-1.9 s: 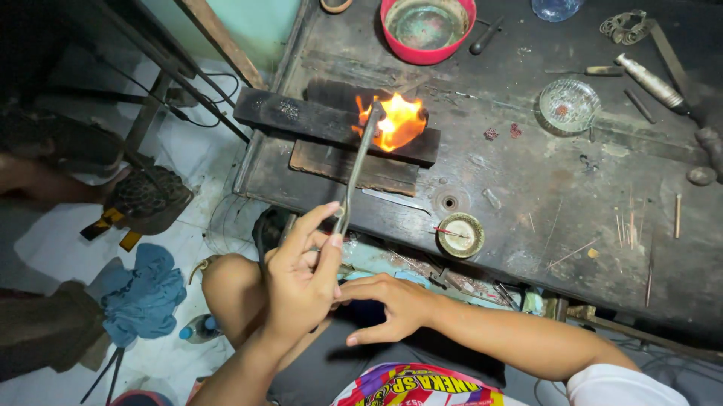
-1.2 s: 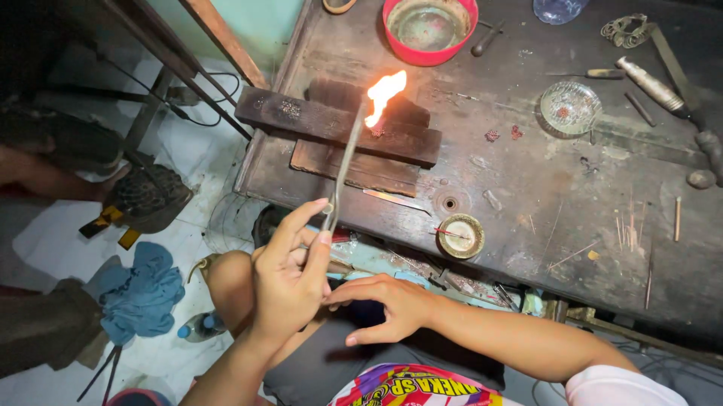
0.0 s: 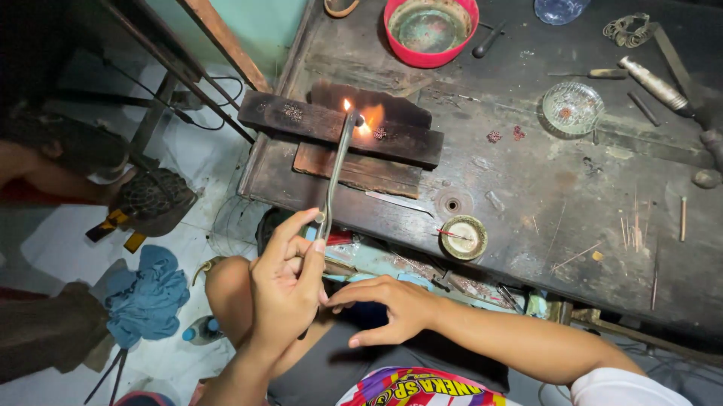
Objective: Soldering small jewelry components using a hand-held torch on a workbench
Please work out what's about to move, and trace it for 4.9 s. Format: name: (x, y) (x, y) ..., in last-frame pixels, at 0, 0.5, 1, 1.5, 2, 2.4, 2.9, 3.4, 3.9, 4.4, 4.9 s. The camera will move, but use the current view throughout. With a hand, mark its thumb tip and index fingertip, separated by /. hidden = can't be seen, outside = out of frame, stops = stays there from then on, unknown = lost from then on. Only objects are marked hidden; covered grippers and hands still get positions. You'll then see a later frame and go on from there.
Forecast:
metal soldering torch with hose: (330, 201) (351, 218) (365, 205) (330, 185) (342, 220) (351, 220) (370, 206) (325, 184) (329, 216) (344, 220) (365, 211)
left hand: (321, 244)/(317, 212) (337, 264)/(339, 234) (348, 250)/(355, 220) (317, 227)/(320, 195) (331, 265)/(332, 235) (337, 264)/(339, 237) (352, 251)/(362, 221) (313, 224)/(310, 192) (319, 262)/(314, 230) (332, 266)/(331, 236) (346, 257)/(353, 229)

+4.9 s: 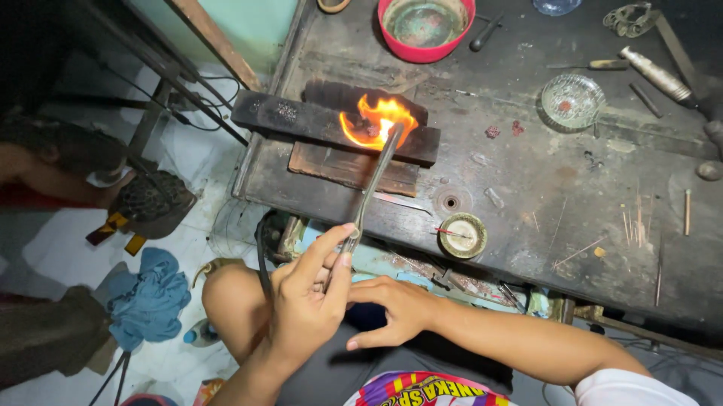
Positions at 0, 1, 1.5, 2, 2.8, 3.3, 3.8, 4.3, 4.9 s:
metal soldering torch with hose: (361, 211) (338, 220) (347, 224) (344, 184) (323, 218) (374, 224) (302, 183) (339, 196) (333, 216)
left hand: (343, 258)/(350, 229) (329, 266)/(326, 235) (336, 268)/(336, 240) (329, 223)/(331, 190) (316, 264)/(309, 233) (357, 267)/(365, 242) (294, 222)/(286, 192) (326, 242)/(324, 214) (322, 263)/(319, 233)
right hand: (350, 347)/(327, 305) (347, 345)/(327, 303) (348, 345)/(327, 307) (348, 344)/(323, 302) (347, 346)/(323, 305) (350, 342)/(347, 317) (349, 344)/(324, 302) stops

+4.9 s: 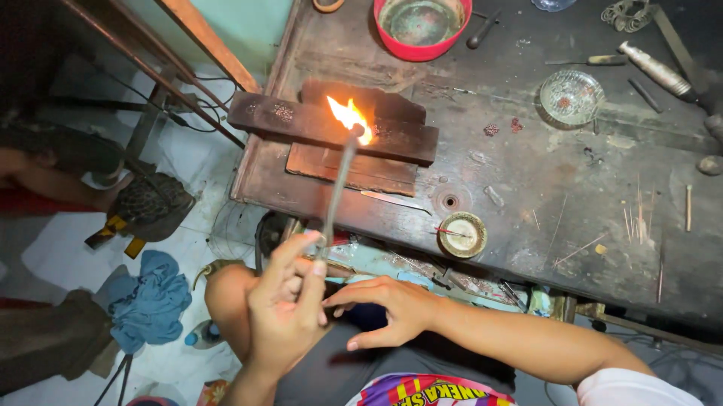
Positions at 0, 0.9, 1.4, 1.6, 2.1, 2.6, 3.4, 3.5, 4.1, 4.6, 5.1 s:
metal soldering torch with hose: (330, 219) (346, 213) (365, 221) (385, 223) (318, 205) (326, 205) (351, 208) (326, 203) (323, 217) (364, 223) (324, 220)
left hand: (320, 267)/(316, 236) (333, 258)/(332, 226) (349, 266)/(356, 241) (360, 271)/(381, 242) (309, 247)/(302, 217) (317, 252)/(310, 222) (336, 253)/(337, 227) (316, 248)/(315, 222) (311, 262)/(310, 234) (345, 269)/(353, 245) (314, 263)/(310, 234)
right hand: (349, 349)/(324, 307) (349, 347)/(327, 308) (351, 346)/(341, 314) (355, 336)/(358, 316) (347, 347)/(323, 306) (346, 347)/(326, 308) (362, 299)/(331, 304) (356, 298)/(329, 303) (341, 311)/(327, 301) (360, 310)/(362, 311) (342, 316)/(329, 300)

